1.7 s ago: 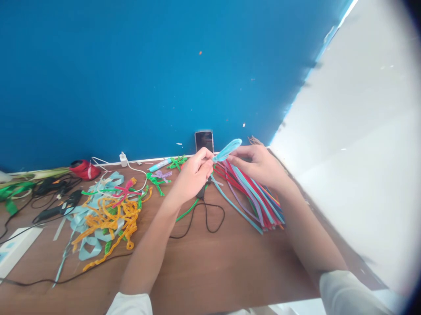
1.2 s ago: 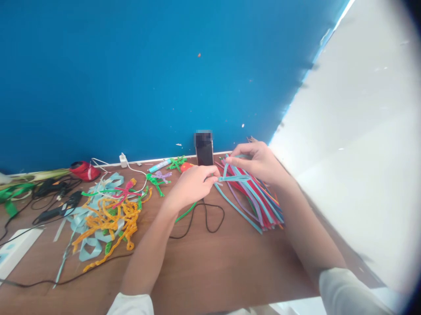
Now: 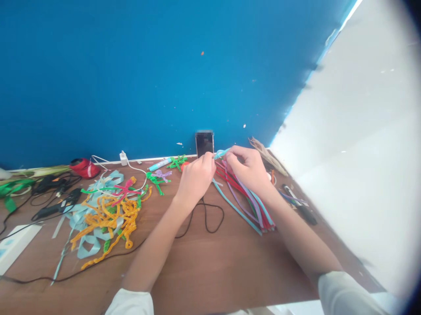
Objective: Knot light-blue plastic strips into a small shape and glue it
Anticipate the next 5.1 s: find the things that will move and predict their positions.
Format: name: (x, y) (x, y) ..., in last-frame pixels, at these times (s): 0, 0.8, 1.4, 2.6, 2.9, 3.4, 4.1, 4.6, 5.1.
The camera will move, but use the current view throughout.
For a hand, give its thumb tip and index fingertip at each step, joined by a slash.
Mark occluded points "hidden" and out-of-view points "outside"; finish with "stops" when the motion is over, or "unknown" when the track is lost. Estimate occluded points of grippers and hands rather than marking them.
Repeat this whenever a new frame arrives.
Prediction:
looped light-blue pipe cleaner: (221, 154) (221, 148) (223, 150) (218, 140) (219, 145) (218, 143) (220, 144) (228, 149) (235, 167)
left hand: (211, 161)/(211, 160) (209, 157)/(208, 157) (210, 158)/(210, 159) (212, 157)/(210, 161) (214, 163)/(214, 166) (212, 157)/(214, 157) (211, 156)/(211, 167) (222, 160)/(223, 176) (222, 171)/(215, 177)
right hand: (229, 155)/(229, 167) (220, 157)/(220, 162) (222, 159)/(217, 162) (221, 157)/(221, 163) (224, 155)/(226, 159) (219, 159)/(220, 166) (218, 159)/(220, 166) (224, 156)/(226, 162) (233, 158)/(237, 161)

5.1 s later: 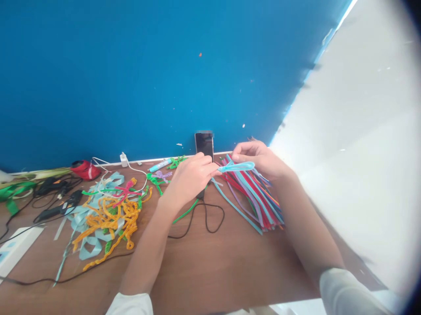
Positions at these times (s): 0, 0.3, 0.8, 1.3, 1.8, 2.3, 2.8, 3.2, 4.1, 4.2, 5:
looped light-blue pipe cleaner: (234, 167) (234, 172) (232, 168) (230, 165) (228, 161) (228, 148) (218, 145) (228, 155) (221, 151) (220, 149) (236, 183)
left hand: (221, 171)/(215, 177) (221, 175)/(218, 173) (229, 174)/(223, 169) (227, 172)/(218, 176) (221, 168)/(218, 166) (217, 164)/(216, 166) (214, 157)/(216, 170) (217, 166)/(217, 182) (210, 160)/(207, 174) (211, 158)/(207, 174) (222, 185)/(208, 191)
right hand: (232, 158)/(236, 161) (230, 158)/(230, 157) (235, 154)/(230, 143) (236, 155)/(228, 149) (234, 154)/(228, 155) (227, 160)/(220, 161) (226, 163)/(225, 161) (227, 164)/(229, 161) (233, 167)/(239, 166) (231, 168)/(241, 167) (228, 170)/(246, 165)

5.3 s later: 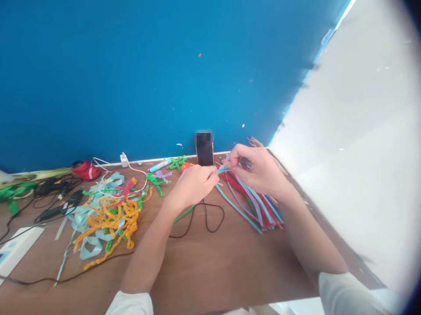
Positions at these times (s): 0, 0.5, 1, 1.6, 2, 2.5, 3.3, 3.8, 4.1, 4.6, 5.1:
looped light-blue pipe cleaner: (224, 169) (221, 149) (216, 144) (217, 146) (232, 180) (220, 152) (221, 174) (221, 150) (229, 160) (225, 170) (216, 150)
left hand: (214, 174)/(208, 185) (216, 156)/(210, 173) (207, 150)/(208, 173) (211, 151)/(212, 167) (223, 179)/(211, 190) (213, 157)/(208, 171) (216, 176)/(211, 187) (214, 154)/(210, 170) (219, 163)/(213, 179) (215, 173)/(208, 185) (209, 154)/(208, 167)
right hand: (235, 167)/(237, 168) (229, 166)/(229, 169) (222, 158)/(224, 160) (222, 160)/(223, 166) (225, 167)/(230, 172) (222, 168)/(228, 177) (220, 169)/(223, 177) (222, 165)/(227, 174) (225, 169)/(225, 171) (226, 155)/(234, 164) (219, 165)/(228, 175)

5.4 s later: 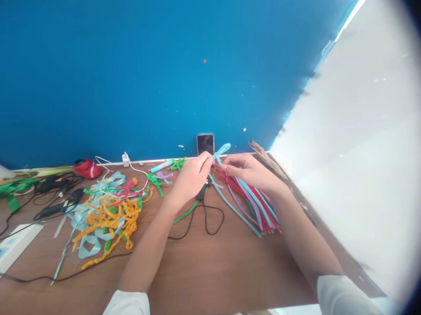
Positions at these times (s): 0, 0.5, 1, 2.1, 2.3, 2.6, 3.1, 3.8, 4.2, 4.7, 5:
looped light-blue pipe cleaner: (220, 153) (219, 156) (219, 154) (214, 156) (217, 159) (222, 173) (224, 179) (220, 159) (224, 159) (229, 188) (217, 175)
left hand: (213, 159)/(213, 168) (210, 161)/(211, 167) (212, 158)/(213, 168) (209, 159)/(204, 170) (212, 161)/(208, 172) (216, 174)/(212, 184) (212, 182)/(207, 192) (215, 163)/(213, 173) (219, 169)/(217, 177) (219, 197)/(215, 204) (215, 184)/(212, 191)
right hand: (220, 167)/(226, 175) (216, 158)/(222, 173) (214, 163)/(216, 172) (210, 171)/(217, 179) (212, 171)/(219, 177) (218, 167)/(221, 171) (221, 168)/(226, 172) (220, 166)/(220, 172) (229, 161)/(231, 164) (220, 180)/(231, 181) (220, 176)/(223, 181)

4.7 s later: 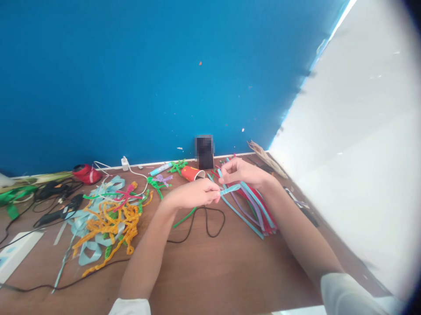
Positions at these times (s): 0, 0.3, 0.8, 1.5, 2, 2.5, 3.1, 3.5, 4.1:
looped light-blue pipe cleaner: (228, 190) (216, 177) (216, 153) (230, 187) (215, 179) (214, 160) (218, 160) (226, 178) (230, 171)
left hand: (219, 199)/(214, 207) (214, 186)/(212, 194) (215, 158)/(212, 173) (219, 187)/(210, 197) (209, 177)/(205, 185) (204, 163)/(204, 174) (209, 166)/(205, 178) (210, 177)/(208, 192) (215, 171)/(213, 187)
right hand: (220, 182)/(230, 183) (220, 178)/(222, 183) (215, 161)/(215, 166) (224, 182)/(228, 185) (217, 174)/(221, 179) (211, 171)/(208, 167) (213, 170)/(213, 175) (213, 186)/(213, 179) (220, 175)/(214, 181)

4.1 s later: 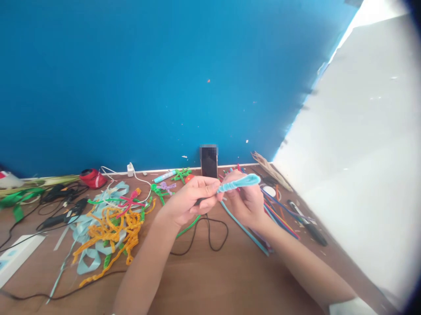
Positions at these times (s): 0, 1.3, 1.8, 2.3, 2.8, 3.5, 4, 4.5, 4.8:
looped light-blue pipe cleaner: (237, 184) (229, 169) (227, 165) (227, 167) (226, 169) (225, 172) (224, 172) (223, 175) (220, 189)
left hand: (222, 183)/(219, 199) (220, 177)/(219, 193) (222, 175)/(218, 190) (221, 174)/(224, 179) (222, 173)/(219, 185) (222, 174)/(221, 177) (223, 173)/(221, 177) (224, 173)/(224, 177) (221, 175)/(222, 184)
right hand: (227, 187)/(221, 193) (227, 174)/(227, 171) (223, 177)/(226, 179) (232, 167)/(231, 166) (229, 169)/(226, 172) (225, 174)/(222, 177) (228, 171)/(229, 175) (227, 171)/(225, 175) (225, 173)/(224, 178)

